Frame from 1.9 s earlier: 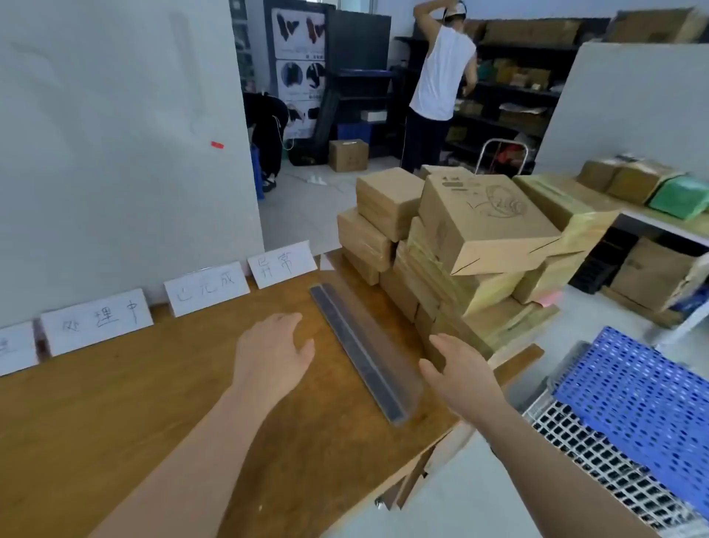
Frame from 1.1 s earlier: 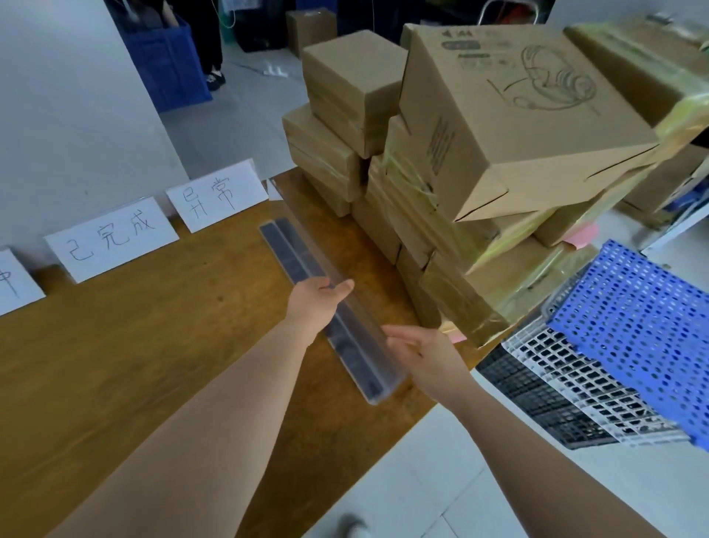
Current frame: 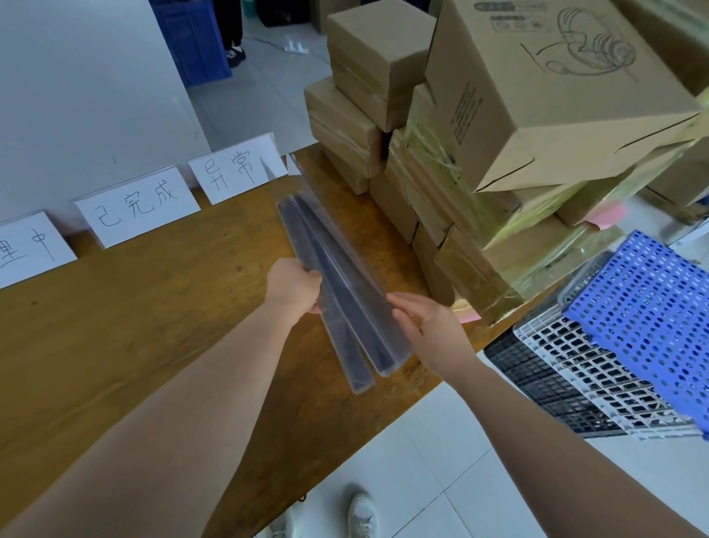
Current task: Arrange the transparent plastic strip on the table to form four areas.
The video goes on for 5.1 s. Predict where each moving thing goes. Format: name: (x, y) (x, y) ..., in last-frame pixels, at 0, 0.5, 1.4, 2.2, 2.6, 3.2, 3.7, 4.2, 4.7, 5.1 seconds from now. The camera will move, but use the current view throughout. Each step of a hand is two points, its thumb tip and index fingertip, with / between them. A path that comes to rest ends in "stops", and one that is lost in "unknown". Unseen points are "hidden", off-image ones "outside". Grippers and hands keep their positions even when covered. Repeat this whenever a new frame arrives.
transparent plastic strip with dark base: (321, 294) (315, 311) (284, 339) (145, 428) outside outside outside outside outside outside
transparent plastic strip with dark base: (346, 283) (346, 283) (339, 298) (223, 362) (154, 400) (115, 428) (126, 422) (96, 447) (75, 466) outside
left hand: (313, 277)/(316, 274) (302, 295)/(307, 294) (259, 322)/(267, 327) (98, 430)/(113, 399) outside outside outside outside outside outside
right hand: (394, 312)/(384, 295) (383, 320)/(373, 301) (371, 307)/(372, 311) (263, 377)/(266, 364) (189, 421)/(190, 394) (170, 445)/(175, 416) (193, 430)/(197, 403) (157, 458)/(161, 427) (132, 478)/(117, 444) outside/(30, 509)

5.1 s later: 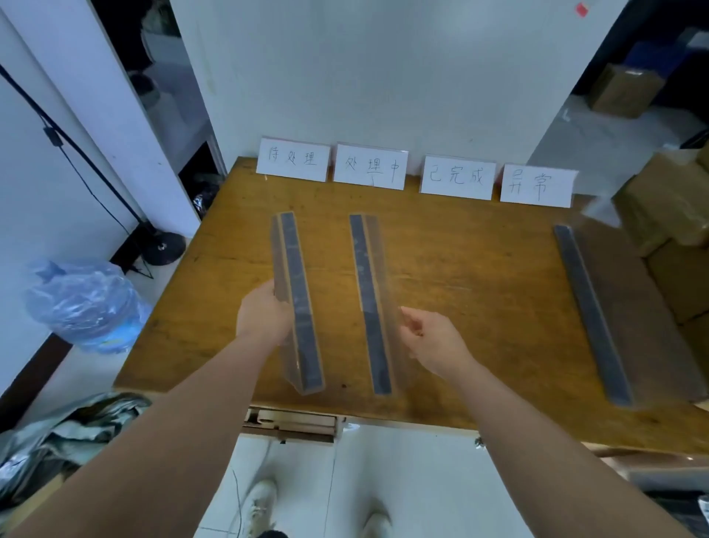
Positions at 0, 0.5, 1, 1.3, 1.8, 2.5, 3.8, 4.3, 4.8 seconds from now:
transparent plastic strip with dark base: (298, 300) (224, 270) (218, 255) (219, 248) (222, 245) (224, 244) (230, 236) stops
transparent plastic strip with dark base: (370, 302) (312, 277) (304, 264) (306, 260) (307, 257) (303, 255) stops
left hand: (284, 298)/(293, 296) (183, 257)/(196, 250) (183, 241)/(191, 249) (183, 234)/(185, 249) (183, 233)/(187, 242) (195, 241)/(191, 244) (318, 240)/(321, 216) (526, 280)/(517, 257) (648, 293)/(620, 283)
right hand: (401, 327)/(394, 304) (317, 286)/(323, 281) (298, 270)/(300, 266) (301, 268)/(296, 269) (300, 264)/(302, 262) (291, 265)/(305, 258) (406, 288)/(438, 269) (654, 373)/(673, 360) outside

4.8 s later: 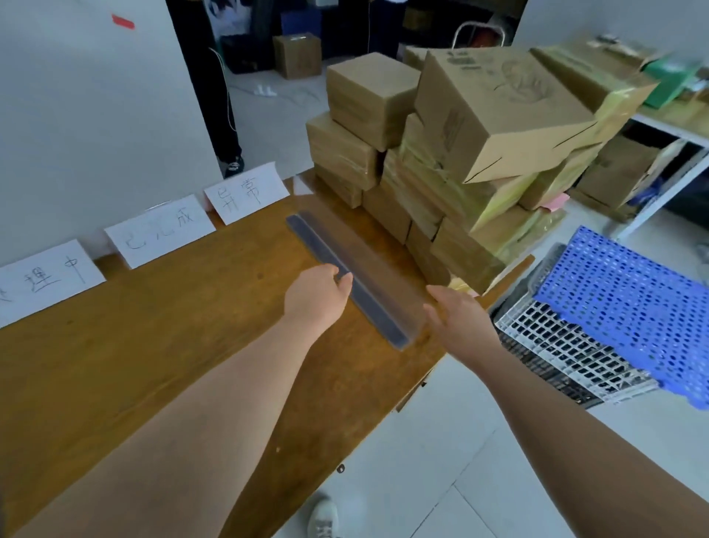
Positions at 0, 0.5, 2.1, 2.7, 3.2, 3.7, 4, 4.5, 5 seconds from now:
transparent plastic strip with dark base: hidden (351, 272) (336, 291) (320, 317) (281, 356) (175, 408) (150, 400) (138, 392) (139, 386)
left hand: (350, 269)/(335, 265) (381, 247)/(365, 263) (350, 292)/(354, 294) (330, 289)/(331, 303) (238, 352)/(242, 356) (27, 463)/(3, 451) outside outside outside
right hand: (426, 306)/(427, 289) (424, 290)/(413, 286) (376, 325)/(375, 322) (363, 336)/(354, 339) (328, 359)/(339, 380) (203, 405)/(213, 434) (162, 411)/(172, 437) (146, 412)/(154, 440) (145, 408)/(157, 425)

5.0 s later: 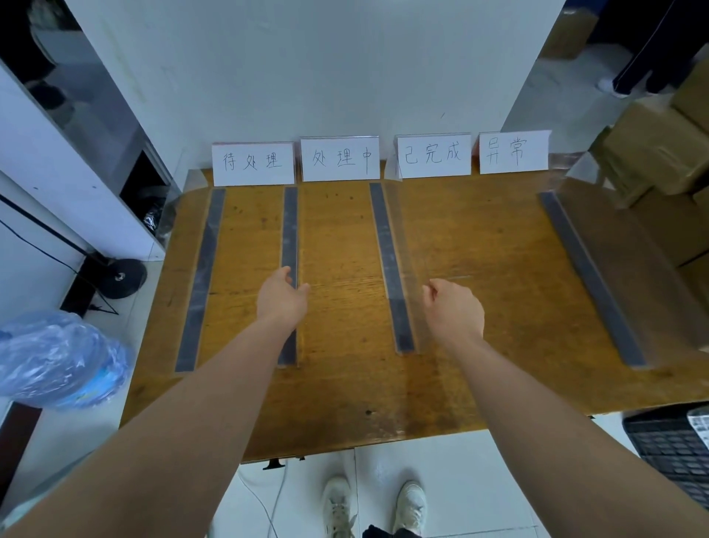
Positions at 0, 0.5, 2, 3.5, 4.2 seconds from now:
transparent plastic strip with dark base: hidden hidden (645, 276) (613, 284) (563, 273)
left hand: (304, 280)/(282, 263) (311, 277)/(281, 263) (654, 253)/(610, 237) (632, 280)/(610, 274) (511, 252)/(490, 230)
right hand: (432, 282)/(431, 299) (429, 285)/(437, 285) outside (666, 318)/(657, 333) (612, 309)/(620, 325)

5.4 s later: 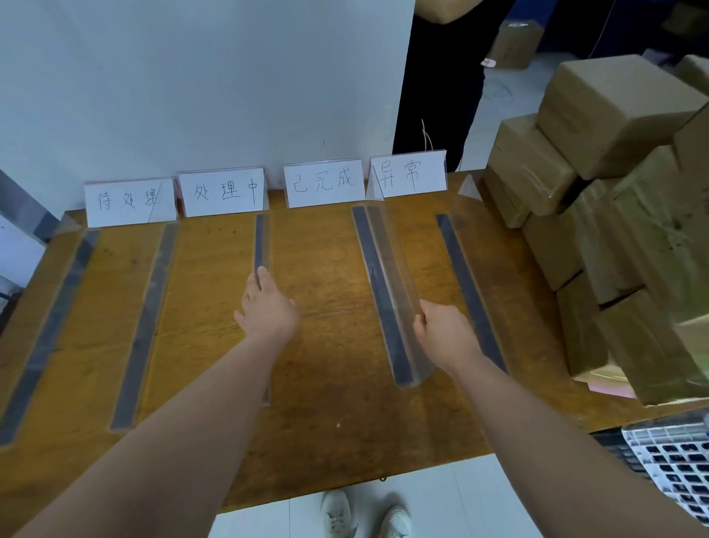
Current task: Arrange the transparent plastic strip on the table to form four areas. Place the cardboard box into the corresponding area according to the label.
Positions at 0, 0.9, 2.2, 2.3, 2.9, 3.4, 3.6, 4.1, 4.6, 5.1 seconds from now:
transparent plastic strip with dark base: (473, 292) (473, 292) (488, 280) (488, 278) (490, 278) (494, 288) stops
cardboard box with headset drawing: (693, 177) (693, 177) (693, 177) (693, 177) (693, 177) (693, 177) (693, 177) (693, 177) (693, 177) (676, 178)
left hand: (285, 300)/(254, 266) (296, 285)/(260, 252) (418, 291)/(394, 269) (417, 290)/(393, 270) (418, 286)/(393, 266) (418, 285)/(391, 265) (420, 279)/(391, 257) (470, 213)/(440, 178) outside/(658, 125) outside
right hand: (422, 314)/(420, 325) (413, 307)/(421, 291) (555, 306)/(549, 272) (555, 303)/(550, 271) (539, 297)/(547, 273) (538, 294)/(549, 266) (541, 289)/(555, 257) (570, 247)/(595, 202) outside outside

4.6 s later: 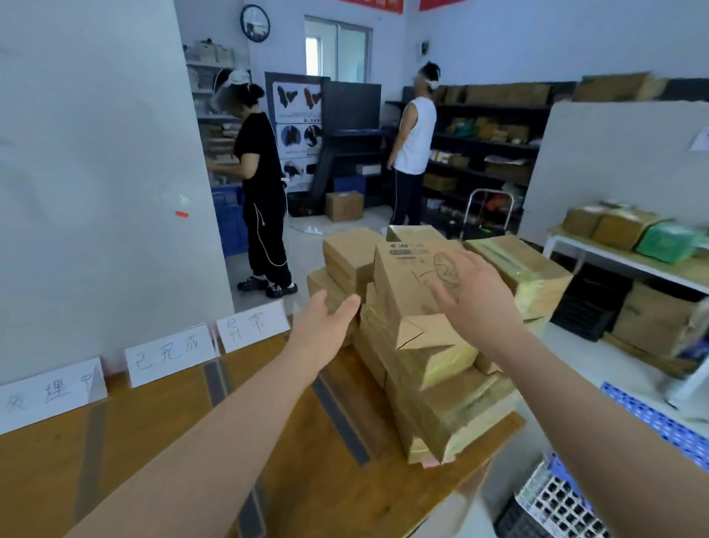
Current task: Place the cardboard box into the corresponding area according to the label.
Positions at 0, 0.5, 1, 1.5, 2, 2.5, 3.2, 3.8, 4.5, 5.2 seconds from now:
cardboard box with headset drawing: (427, 291) (417, 289) (367, 252) (308, 324) (286, 395) (143, 424) (172, 404) (164, 392) (164, 398) (146, 386)
left hand: (357, 289)/(329, 284) (414, 293)/(404, 308) (341, 315)/(326, 244) (257, 299)/(221, 287) (193, 371)/(215, 385) (49, 485)/(78, 479) (94, 421)/(103, 427) (111, 412)/(116, 417) (127, 423)/(118, 425) (151, 373)/(135, 363)
right hand: (432, 277)/(445, 246) (453, 287)/(459, 265) (467, 197)/(421, 221) (376, 264)/(341, 288) (335, 321)/(317, 344) (208, 388)/(218, 392) (197, 367)/(191, 382) (193, 377)/(191, 375) (196, 392)/(192, 388) (179, 362)/(176, 355)

